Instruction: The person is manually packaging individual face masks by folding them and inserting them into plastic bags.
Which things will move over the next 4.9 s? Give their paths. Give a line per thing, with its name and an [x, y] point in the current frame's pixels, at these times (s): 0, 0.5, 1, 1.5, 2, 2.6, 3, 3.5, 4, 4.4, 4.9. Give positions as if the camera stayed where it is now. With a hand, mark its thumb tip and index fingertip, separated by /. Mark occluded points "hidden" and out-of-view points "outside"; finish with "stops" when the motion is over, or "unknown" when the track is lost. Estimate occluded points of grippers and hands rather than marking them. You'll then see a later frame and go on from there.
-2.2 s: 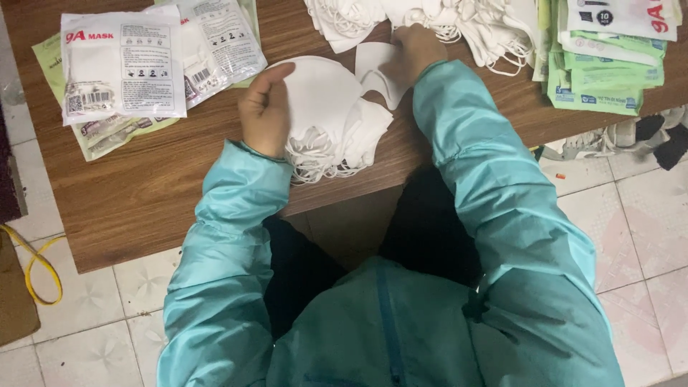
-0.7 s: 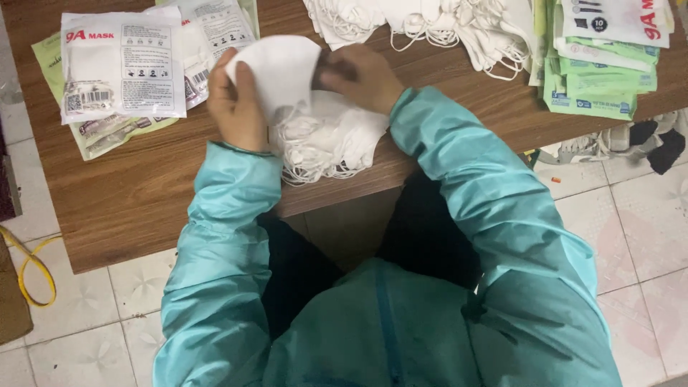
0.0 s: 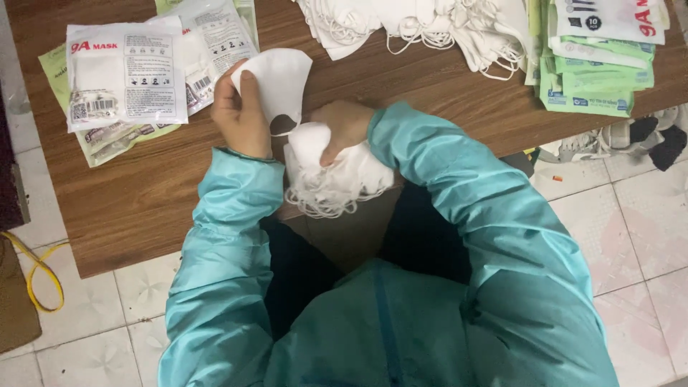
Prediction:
small stack of white face masks: [275, 84] [299, 81] [306, 92] [320, 112] [326, 111] [331, 112] [329, 111] [322, 105] [317, 105] [316, 103] [318, 109]
thick bundle of white face masks: [335, 170] [393, 40] [401, 39] stops
white folded face mask: hidden [408, 17] [365, 35] [334, 107] [330, 109] [334, 112] [332, 111] [324, 105] hidden hidden hidden
white folded face mask: hidden hidden hidden hidden hidden [412, 30] [413, 27] [386, 25] [320, 99] [317, 97] [319, 106]
left hand: [245, 74]/[248, 63] [268, 74]/[276, 82] [279, 81]/[288, 74] [299, 91]/[310, 87] [305, 94]/[310, 80] [304, 94]/[310, 85] [302, 93]/[307, 84] [295, 89]/[301, 80] [286, 82]/[294, 75] [284, 81]/[291, 73] [301, 95]/[266, 47]
right hand: [326, 165]/[310, 125] [406, 29]/outside [370, 30]/[372, 25] [329, 92]/[332, 90] [328, 89]/[330, 86] [408, 39]/[431, 9] [404, 42]/outside [383, 28]/[390, 7] [323, 109]/[328, 84] [322, 106]/[323, 44] [316, 103]/[320, 82]

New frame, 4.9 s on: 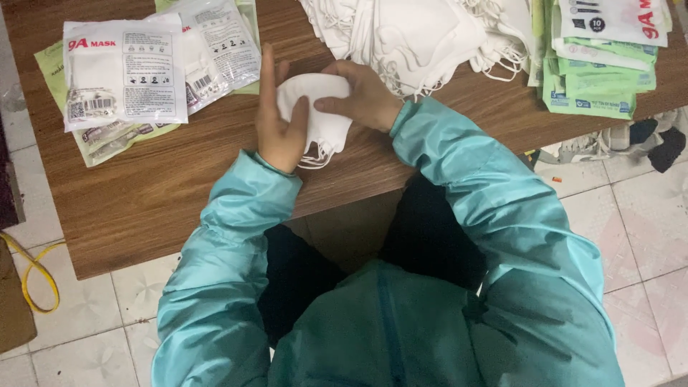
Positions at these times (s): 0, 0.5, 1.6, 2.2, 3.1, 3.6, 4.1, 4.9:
white folded face mask: hidden [400, 32] [396, 22] [308, 107] [314, 111] [316, 111] [314, 111] hidden
white folded face mask: hidden hidden hidden [401, 40] [388, 38] [386, 36] [376, 42] [320, 108]
left hand: [300, 97]/[265, 49] [296, 96]/[301, 86] [299, 97]/[305, 85] [280, 77]/[297, 88] [286, 83]/[300, 93] [288, 82]/[302, 92] [288, 83]/[302, 92] [278, 78]/[287, 110]
right hand: [315, 105]/[319, 83] [379, 33]/[390, 7] [416, 29]/[412, 4] [321, 116]/[308, 102] [397, 48]/outside [401, 47]/outside [394, 29]/[394, 14] [329, 89]/[333, 88]

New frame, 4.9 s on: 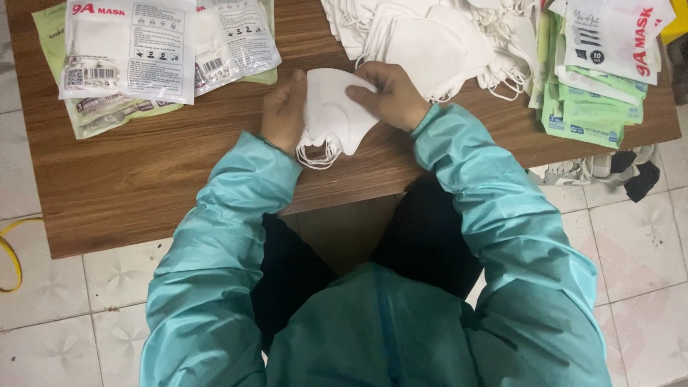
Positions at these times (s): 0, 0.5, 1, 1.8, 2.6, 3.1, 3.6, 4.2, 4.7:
small stack of white face masks: [334, 112] [336, 112] [336, 113] [330, 109] [324, 107] [327, 117] [343, 131] stops
white folded face mask: [339, 108] [340, 110] [339, 111] [333, 106] [324, 105] hidden hidden hidden hidden
white folded face mask: [424, 54] [424, 54] [412, 50] [385, 71] [378, 93] [359, 139] [353, 131] stops
left hand: [300, 73]/[306, 105] [316, 84]/[324, 87] [316, 85]/[325, 86] [310, 81]/[316, 87] [302, 78]/[312, 80] [317, 87]/[327, 87] [326, 89]/[336, 100] [327, 98]/[331, 95] [326, 97]/[328, 94]
right hand: [348, 90]/[351, 90] [377, 62]/[379, 50] [401, 68]/[418, 18] [396, 44]/[400, 42] [378, 65]/[378, 65] [347, 112]/[346, 110] [335, 107]/[341, 105] [402, 64]/[428, 17] [403, 65]/[422, 12]

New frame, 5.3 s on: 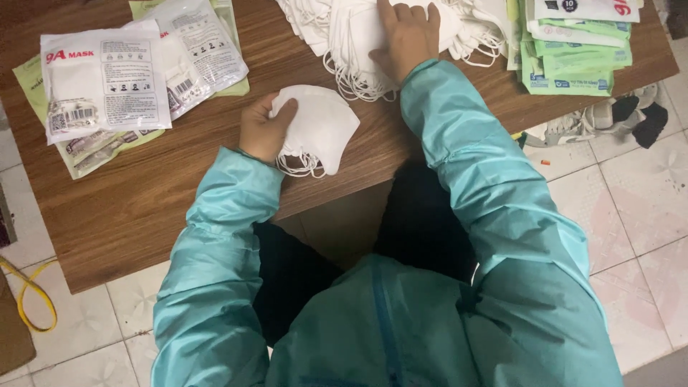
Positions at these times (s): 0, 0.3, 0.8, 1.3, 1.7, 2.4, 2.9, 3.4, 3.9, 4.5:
small stack of white face masks: [317, 126] [316, 127] [314, 125] [308, 121] [309, 122] [308, 120] [297, 118] [305, 127] [279, 120] [286, 109]
white folded face mask: [376, 41] [373, 40] [361, 42] [319, 102] [317, 113] [317, 113] [307, 113] hidden hidden hidden
white folded face mask: hidden hidden hidden [370, 45] [370, 45] [356, 52] [340, 36] [314, 112] hidden hidden
left hand: [295, 101]/[298, 95] [295, 101]/[297, 96] [292, 100]/[295, 96] [280, 94]/[285, 95] [284, 91]/[290, 93] [285, 97]/[285, 89] [275, 95]/[275, 88] [293, 100]/[282, 94] [264, 100]/[249, 85] [259, 68]/[266, 79]
right hand: [371, 54]/outside [372, 57]/[382, 4] [365, 40]/[371, 29] [314, 104]/[307, 80] [304, 119]/[300, 87] [355, 65]/[367, 22] [351, 21]/[350, 21] [302, 88]/[301, 73] [330, 130]/[298, 84] [295, 122]/[298, 91]

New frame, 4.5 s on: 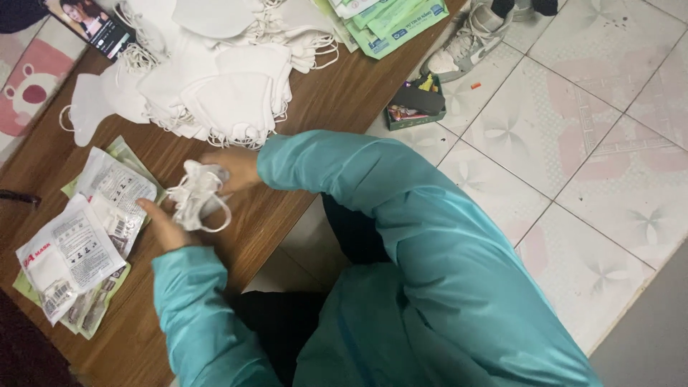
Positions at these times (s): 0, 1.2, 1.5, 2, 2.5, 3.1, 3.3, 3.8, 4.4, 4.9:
small stack of white face masks: [198, 195] [213, 180] [201, 185] [208, 170] [206, 183] [212, 202] [213, 203] [225, 199] stops
left hand: [139, 186]/[170, 182] [173, 196]/[189, 191] [146, 215]/[159, 186] [210, 184]/[165, 174] [168, 194]/[178, 174] [172, 205]/[159, 191] [172, 198]/[190, 177] [176, 199]/[193, 183] [168, 183]/[195, 169] [168, 182]/[201, 166]
right hand: [216, 198]/[204, 173] [228, 185]/[223, 169] [213, 163]/[194, 167] [210, 142]/[196, 113] [209, 177]/[190, 162] [198, 190]/[171, 178] [199, 190]/[175, 180] [206, 174]/[187, 169] [217, 186]/[207, 180] [212, 176]/[187, 170]

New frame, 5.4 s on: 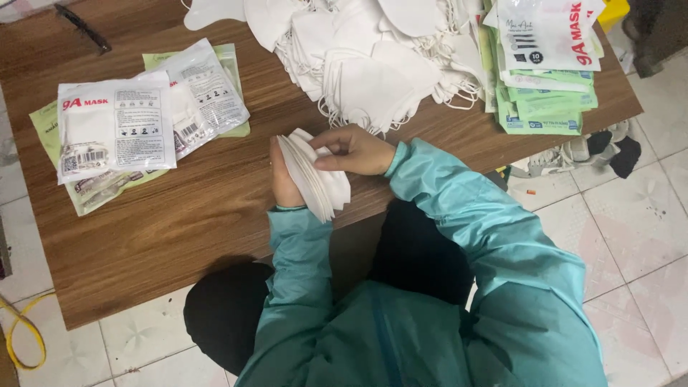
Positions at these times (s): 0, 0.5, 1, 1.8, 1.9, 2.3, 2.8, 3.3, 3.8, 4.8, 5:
small stack of white face masks: [315, 174] [315, 173] [317, 170] [315, 161] [317, 164] [317, 163] [319, 163] [323, 157] [321, 147] [329, 157] [330, 155]
white folded face mask: hidden hidden hidden hidden hidden [371, 83] [371, 83] [371, 83] [371, 83] [316, 137] [319, 144]
left hand: [282, 129]/[305, 126] [282, 131]/[301, 132] [286, 128]/[305, 131] [285, 127]/[306, 130] [286, 127]/[306, 131] [286, 125]/[305, 129] [288, 123]/[307, 128] [293, 125]/[310, 130] [293, 137]/[301, 127] [305, 137]/[309, 126] [305, 138]/[304, 124]
right hand: [316, 165]/[301, 145] [314, 168]/[299, 148] [320, 152]/[304, 145] [319, 154]/[301, 129] [319, 152]/[300, 128] [314, 161]/[298, 137] [320, 147]/[301, 132] [329, 142]/[312, 121] [348, 105]/[338, 81] [337, 129]/[323, 134] [342, 134]/[330, 139]

